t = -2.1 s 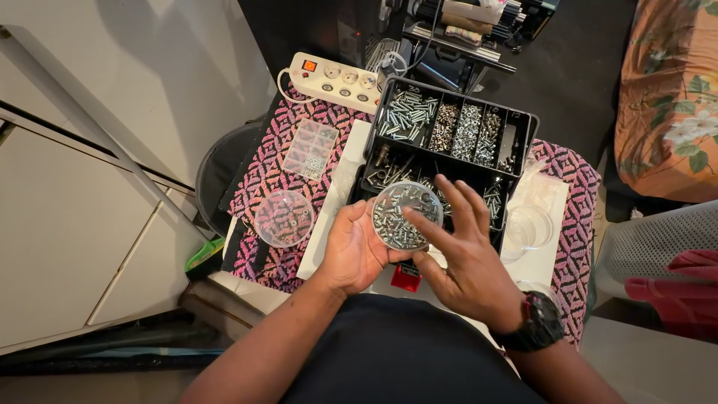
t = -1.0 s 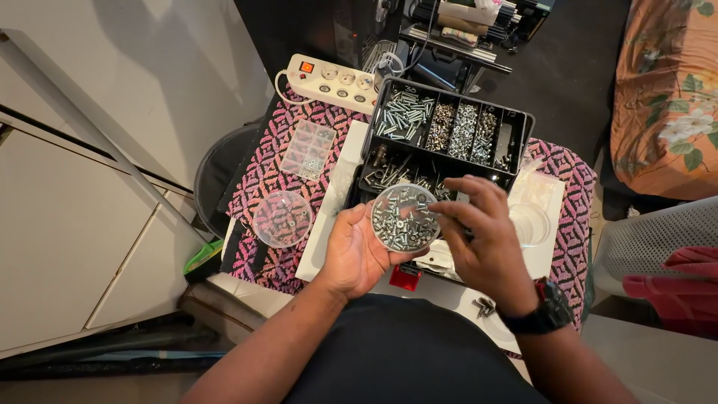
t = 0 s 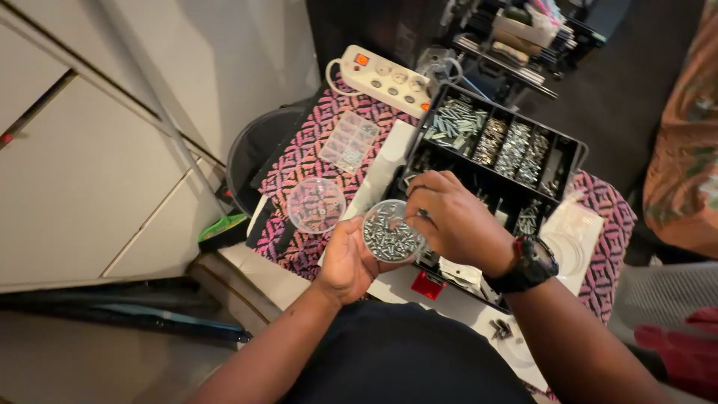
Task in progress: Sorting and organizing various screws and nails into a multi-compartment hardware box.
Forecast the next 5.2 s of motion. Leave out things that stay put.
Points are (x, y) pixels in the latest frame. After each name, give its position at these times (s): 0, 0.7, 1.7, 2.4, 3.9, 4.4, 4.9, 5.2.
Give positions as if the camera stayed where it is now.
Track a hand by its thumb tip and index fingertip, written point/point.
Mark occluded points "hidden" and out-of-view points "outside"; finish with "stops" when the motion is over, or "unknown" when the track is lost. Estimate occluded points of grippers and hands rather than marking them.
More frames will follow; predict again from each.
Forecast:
round clear container of silver screws: (394, 231) (267, 237) (316, 222) (369, 218) (409, 220) (414, 221) stops
small metal nut: (423, 213) (327, 192) hidden hidden hidden hidden hidden hidden
left hand: (358, 216)/(398, 209) (225, 242)/(265, 218) (269, 218)/(315, 200) (327, 210)/(371, 198) (372, 199)/(416, 199) (376, 196)/(423, 197) stops
right hand: (414, 220)/(413, 214) (333, 197)/(332, 192) (365, 239)/(329, 227) (416, 242)/(396, 221) (437, 238)/(419, 227) (441, 241)/(411, 237) (453, 245)/(430, 233) (441, 253)/(429, 244)

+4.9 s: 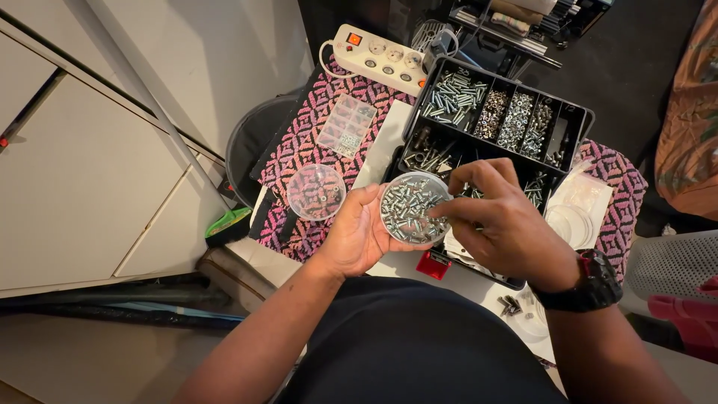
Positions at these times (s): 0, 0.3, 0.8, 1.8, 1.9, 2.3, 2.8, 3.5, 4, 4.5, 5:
round clear container of silver screws: (416, 208) (417, 209) (420, 211) (423, 215) (422, 214) (438, 211) (478, 216) (500, 220) (501, 242) stops
left hand: (374, 182)/(423, 181) (378, 185)/(425, 183) (385, 188)/(427, 186) (386, 190)/(431, 190) (384, 190)/(428, 189) (402, 183)/(444, 188) (447, 187)/(485, 194) (463, 192)/(509, 200) (465, 213)/(505, 219) stops
right hand: (457, 227)/(432, 217) (445, 237)/(432, 228) (442, 242)/(427, 238) (436, 246)/(433, 242) (433, 244)/(429, 237) (502, 221)/(501, 211) (577, 230)/(576, 224) (540, 281)/(536, 251) (526, 293)/(503, 255) (534, 291)/(521, 265) (508, 292)/(501, 272)

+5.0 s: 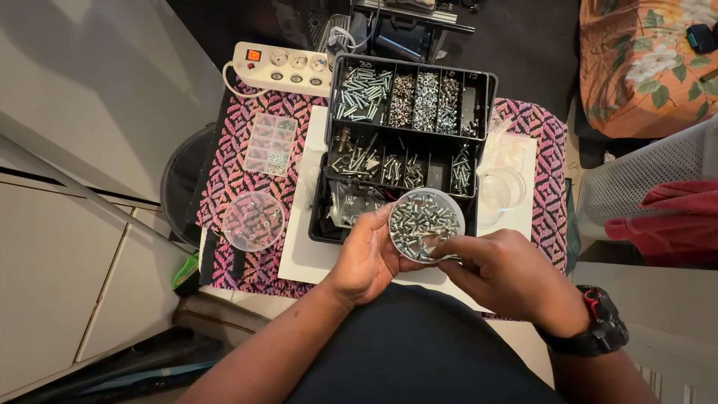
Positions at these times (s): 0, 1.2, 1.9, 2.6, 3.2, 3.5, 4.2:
round clear container of silver screws: (426, 226) (392, 221) (365, 211) (371, 187) (376, 187) (379, 190) (384, 196)
small metal screw: hidden (472, 201) (426, 108) hidden hidden hidden hidden
left hand: (384, 206)/(430, 204) (350, 207)/(395, 200) (324, 202)/(366, 190) (327, 179)/(373, 166) (329, 185)/(374, 165) (331, 186)/(375, 165) (338, 189)/(381, 168)
right hand: (445, 270)/(435, 252) (486, 208)/(474, 191) (412, 109)/(410, 103) (433, 192)/(411, 169) (408, 254)/(388, 186) (411, 257)/(385, 201) (417, 255)/(382, 195)

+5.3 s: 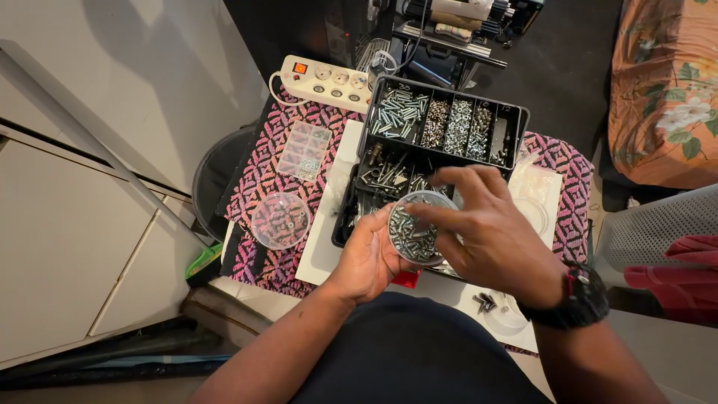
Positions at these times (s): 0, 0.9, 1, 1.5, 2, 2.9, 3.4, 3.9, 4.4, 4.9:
round clear container of silver screws: (424, 228) (424, 229) (425, 228) (428, 231) (430, 236) (419, 222) (440, 221) (449, 229) (450, 233) (452, 235)
left hand: (383, 206)/(426, 199) (383, 205)/(427, 201) (383, 203)/(429, 201) (387, 207)/(428, 206) (389, 212)/(431, 212) (383, 202)/(422, 203) (402, 198)/(445, 199) (410, 203)/(451, 200) (412, 205)/(452, 206) (415, 207)/(454, 210)
right hand: (445, 233)/(412, 207) (452, 237)/(418, 225) (451, 232)/(424, 223) (439, 237)/(418, 238) (426, 242)/(418, 236) (529, 210)/(534, 200) (493, 265)/(468, 239) (448, 241)/(432, 231) (442, 249)/(431, 241) (443, 241)/(439, 239)

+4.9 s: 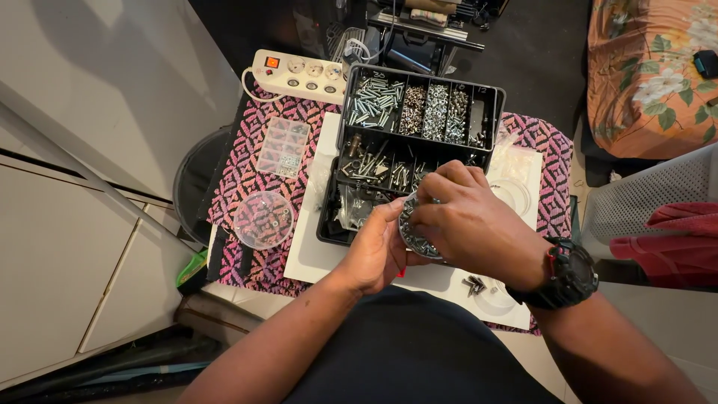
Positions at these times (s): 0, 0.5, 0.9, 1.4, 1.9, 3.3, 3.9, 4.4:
round clear container of silver screws: (434, 224) (435, 224) (433, 216) (433, 216) (448, 214) (444, 219) (440, 216) (425, 212)
small metal fastener: hidden (435, 226) (527, 181) hidden hidden hidden hidden hidden
left hand: (395, 199)/(435, 199) (396, 200)/(435, 197) (394, 194)/(436, 193) (394, 197)/(435, 194) (406, 191)/(447, 190) (403, 196)/(448, 197) (398, 195)/(441, 197) (384, 194)/(427, 193)
right hand: (424, 230)/(420, 229) (421, 230)/(426, 220) (539, 187)/(532, 170) (524, 196)/(521, 190) (482, 264)/(452, 230) (441, 236)/(433, 224) (436, 227)/(429, 216) (425, 222)/(425, 215)

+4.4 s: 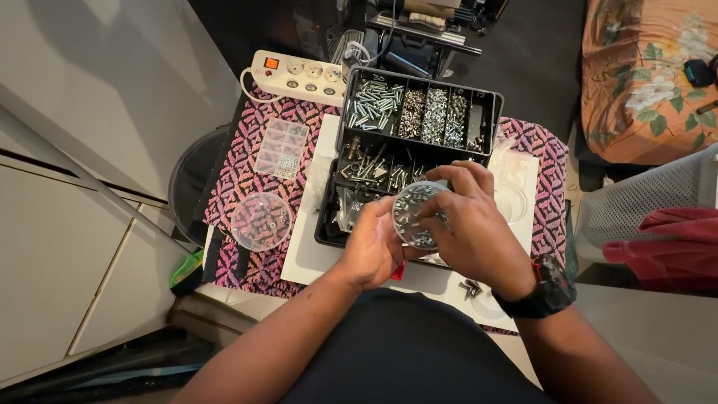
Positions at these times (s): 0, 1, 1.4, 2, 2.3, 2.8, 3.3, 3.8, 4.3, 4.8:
round clear container of silver screws: (427, 215) (220, 292) (218, 285) (349, 220) (406, 218) (418, 226) (411, 225) (414, 228) (430, 224) (434, 217)
small metal nut: (442, 218) (298, 198) hidden hidden hidden hidden hidden hidden hidden hidden
left hand: (387, 198)/(430, 197) (173, 317)/(212, 278) (172, 308)/(210, 270) (301, 218)/(340, 199) (361, 201)/(403, 194) (378, 206)/(423, 203) (371, 207)/(417, 204) (376, 208)/(421, 210) (394, 204)/(434, 208) (402, 196)/(439, 197)
right hand: (427, 226)/(428, 218) (288, 213)/(289, 210) (312, 204)/(310, 201) (407, 240)/(395, 227) (448, 256)/(428, 240) (459, 261)/(423, 235) (437, 260)/(416, 241) (423, 247)/(412, 238) (439, 236)/(445, 228) (517, 205)/(515, 205)

